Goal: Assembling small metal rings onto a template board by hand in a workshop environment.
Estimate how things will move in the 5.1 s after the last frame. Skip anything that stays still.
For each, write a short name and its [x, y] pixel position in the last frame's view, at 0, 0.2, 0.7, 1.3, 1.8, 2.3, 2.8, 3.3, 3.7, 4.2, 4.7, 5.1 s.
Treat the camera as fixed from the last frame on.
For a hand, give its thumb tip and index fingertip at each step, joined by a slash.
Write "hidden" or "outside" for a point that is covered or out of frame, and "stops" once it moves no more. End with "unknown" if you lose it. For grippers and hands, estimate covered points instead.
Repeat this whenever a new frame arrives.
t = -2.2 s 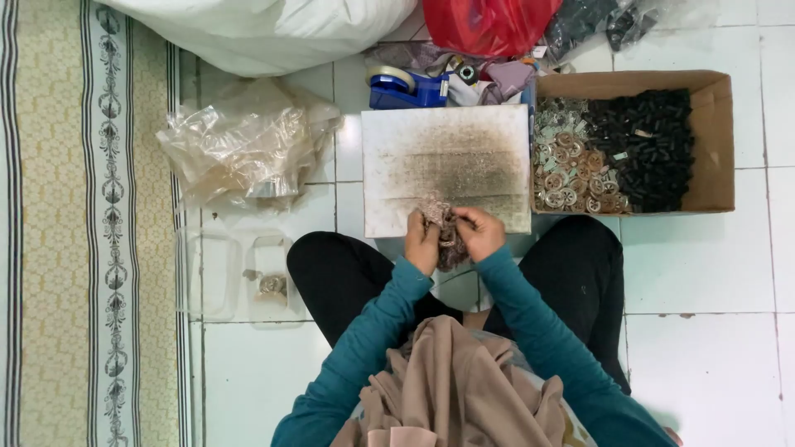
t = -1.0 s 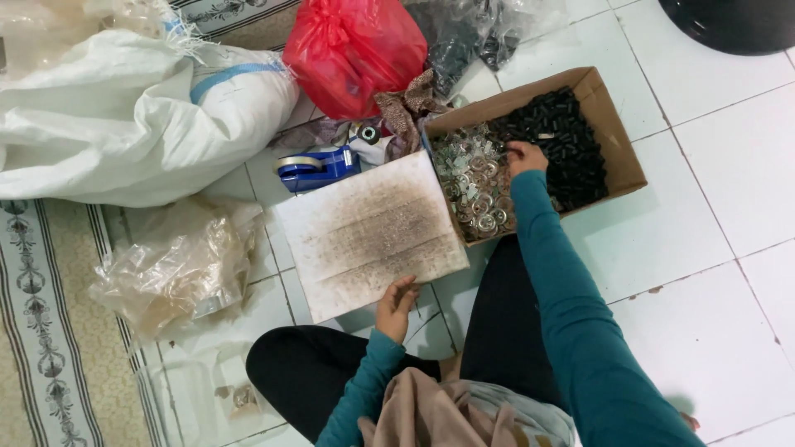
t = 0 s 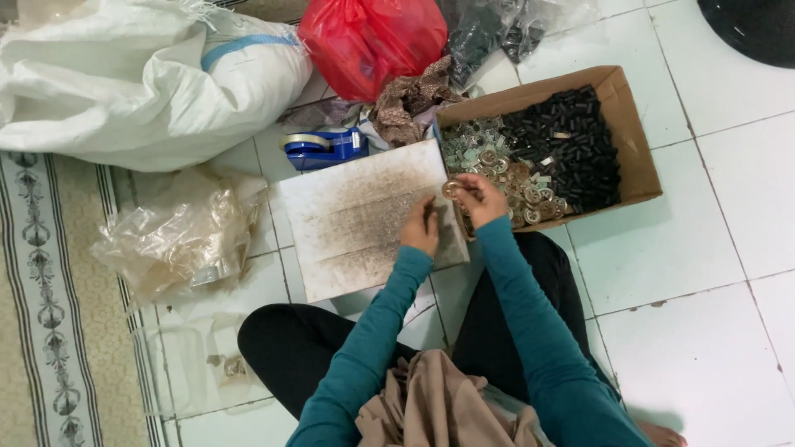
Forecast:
gold metal ring: [452, 189] [399, 204] [378, 205] stops
silver metal ring: hidden hidden hidden hidden hidden hidden [482, 201] [469, 210] [376, 223] stops
left hand: [433, 213]/[431, 195] [378, 222]/[377, 204] [373, 230]/[370, 210] [413, 220]/[416, 197] [484, 213]/[483, 183] [476, 195]/[478, 175] [474, 206]/[479, 186] [456, 229]/[457, 207] [370, 243]/[367, 226] [371, 243]/[369, 224] [431, 216]/[440, 197] [477, 216]/[477, 191]
right hand: [458, 188]/[459, 175] [404, 200]/[400, 188] [380, 201]/[374, 192] [452, 165]/[447, 159] [493, 161]/[503, 153] [493, 176]/[501, 170] [491, 194]/[491, 191] [477, 206]/[482, 203] [383, 220]/[386, 215] [382, 215]/[387, 210] [463, 179]/[466, 172] [476, 193]/[471, 184]

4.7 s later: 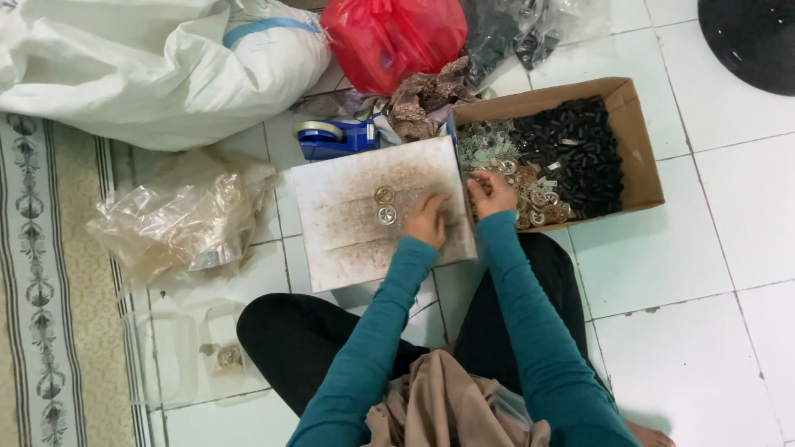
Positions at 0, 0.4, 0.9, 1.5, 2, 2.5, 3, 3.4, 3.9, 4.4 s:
gold metal ring: hidden hidden [483, 196] [386, 236] [390, 238] [390, 224] stops
gold metal ring: hidden hidden hidden hidden hidden hidden hidden [496, 194] [435, 223] [390, 241]
left hand: [438, 213]/[448, 194] [481, 217]/[482, 192] [476, 210]/[479, 187] [379, 255]/[382, 234] [386, 261]/[386, 233] [478, 220]/[489, 197] [488, 219]/[486, 193] [490, 212]/[490, 189] [429, 236]/[426, 214] [379, 252]/[377, 239]
right hand: [472, 179]/[475, 171] [479, 195]/[474, 186] [488, 188]/[488, 183] [393, 231]/[395, 224] [392, 230]/[397, 223] [506, 191]/[503, 185] [501, 200]/[491, 185] [500, 192]/[495, 189] [442, 220]/[448, 214] [393, 237]/[398, 228]

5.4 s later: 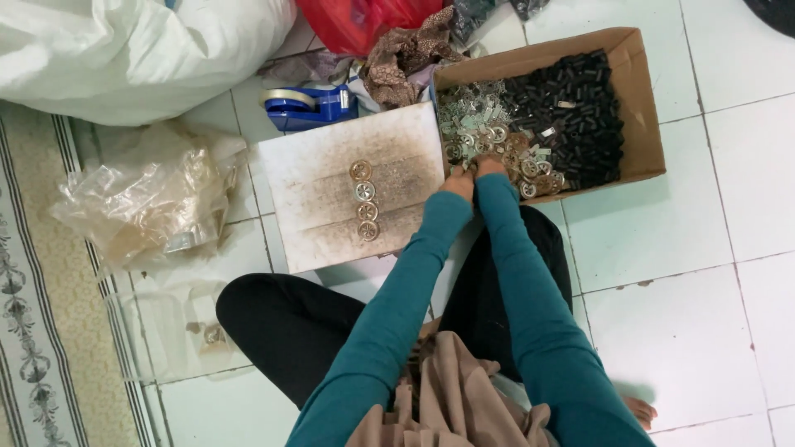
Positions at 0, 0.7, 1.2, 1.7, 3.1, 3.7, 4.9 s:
silver metal ring: hidden hidden [467, 172] [373, 237] [359, 240] stops
left hand: [471, 203]/[472, 176] [478, 196]/[475, 162] [450, 208]/[457, 187] [357, 245]/[362, 231] [476, 175]/[478, 157] [477, 178]/[476, 142] [386, 163]/[386, 146]
right hand: [477, 167]/[476, 164] [478, 152]/[484, 156] [479, 169]/[483, 168] [380, 229]/[387, 227] [484, 146]/[491, 129] [488, 161]/[493, 145] [422, 133]/[416, 124]

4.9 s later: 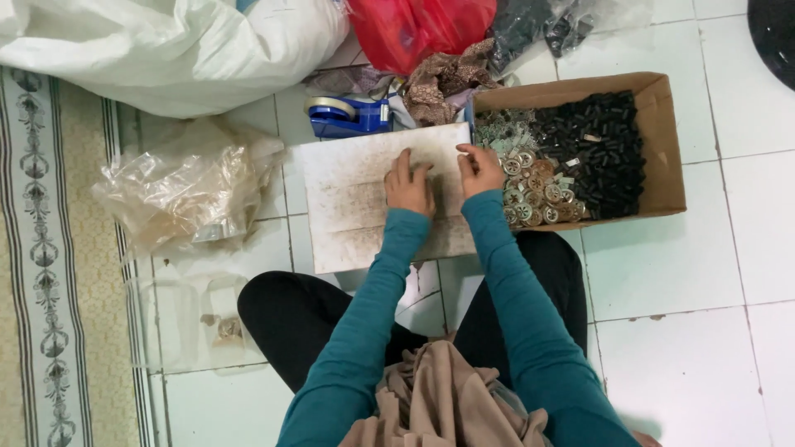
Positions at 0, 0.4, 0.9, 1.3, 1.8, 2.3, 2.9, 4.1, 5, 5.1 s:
silver metal ring: hidden hidden hidden [492, 187] [399, 198] stops
gold metal ring: hidden hidden hidden hidden hidden hidden hidden [427, 217] [395, 222] [395, 222]
left hand: [426, 180]/[428, 164] [494, 213]/[499, 198] [493, 199]/[496, 179] [486, 201]/[489, 170] [390, 203]/[391, 186] [391, 200]/[393, 183] [496, 213]/[505, 195] [416, 238]/[425, 220] [483, 219]/[503, 179] [488, 226]/[505, 180]
right hand: [464, 156]/[460, 147] [535, 174]/[539, 170] [508, 167]/[507, 160] [496, 184]/[501, 176] [402, 196]/[404, 184] [409, 190]/[412, 178] [548, 172]/[550, 167] [434, 213]/[437, 202] [500, 174]/[495, 161] [513, 177]/[512, 162]

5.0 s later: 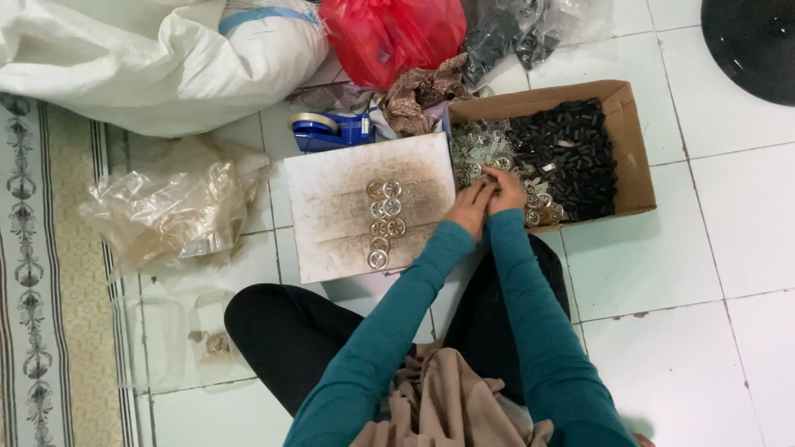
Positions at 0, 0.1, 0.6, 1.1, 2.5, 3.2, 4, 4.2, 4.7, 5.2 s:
gold metal ring: hidden hidden hidden [497, 185] [396, 241] stops
silver metal ring: hidden hidden hidden hidden hidden hidden [491, 193] [491, 199] [402, 253] [401, 251]
left hand: [478, 221]/[494, 183] [483, 228]/[497, 184] [482, 219]/[481, 180] [479, 217]/[475, 178] [395, 252]/[391, 232] [479, 212]/[479, 202] [481, 224]/[485, 185] [481, 223]/[486, 187] [372, 264]/[377, 249] [380, 261]/[376, 245]
right hand: [492, 178]/[486, 166] [504, 181]/[502, 167] [501, 186]/[504, 181] [498, 185]/[504, 184] [405, 228]/[410, 219] [485, 192]/[492, 179] [494, 187]/[497, 184] [497, 193]/[500, 191] [407, 247]/[409, 242] [406, 243]/[410, 235]

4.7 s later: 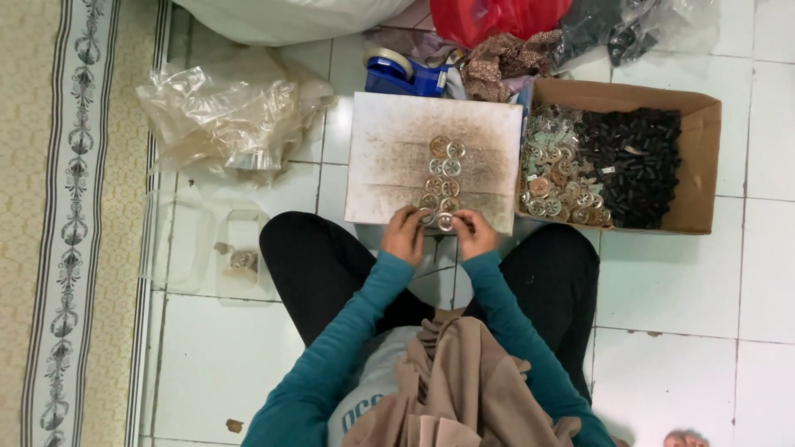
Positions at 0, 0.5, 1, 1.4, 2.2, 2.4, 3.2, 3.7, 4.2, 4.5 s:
small clear plastic bag: hidden hidden hidden hidden hidden hidden [277, 149] [351, 169] [409, 210] [401, 212]
left hand: [420, 224]/[429, 210] [421, 224]/[422, 207] [421, 220]/[422, 207] [301, 184]/[301, 171] [241, 150]/[226, 142] [241, 152]/[230, 141] [296, 169]/[256, 143] [320, 219]/[322, 207] [374, 260]/[344, 207] [390, 238]/[391, 230]
right hand: [453, 216]/[456, 212] [453, 212]/[459, 205] [443, 214]/[447, 204] [358, 176]/[354, 165] [270, 134]/[276, 120] [274, 131]/[279, 118] [279, 130]/[276, 136] [401, 180]/[378, 167] [487, 203]/[446, 179] [488, 217]/[448, 187]

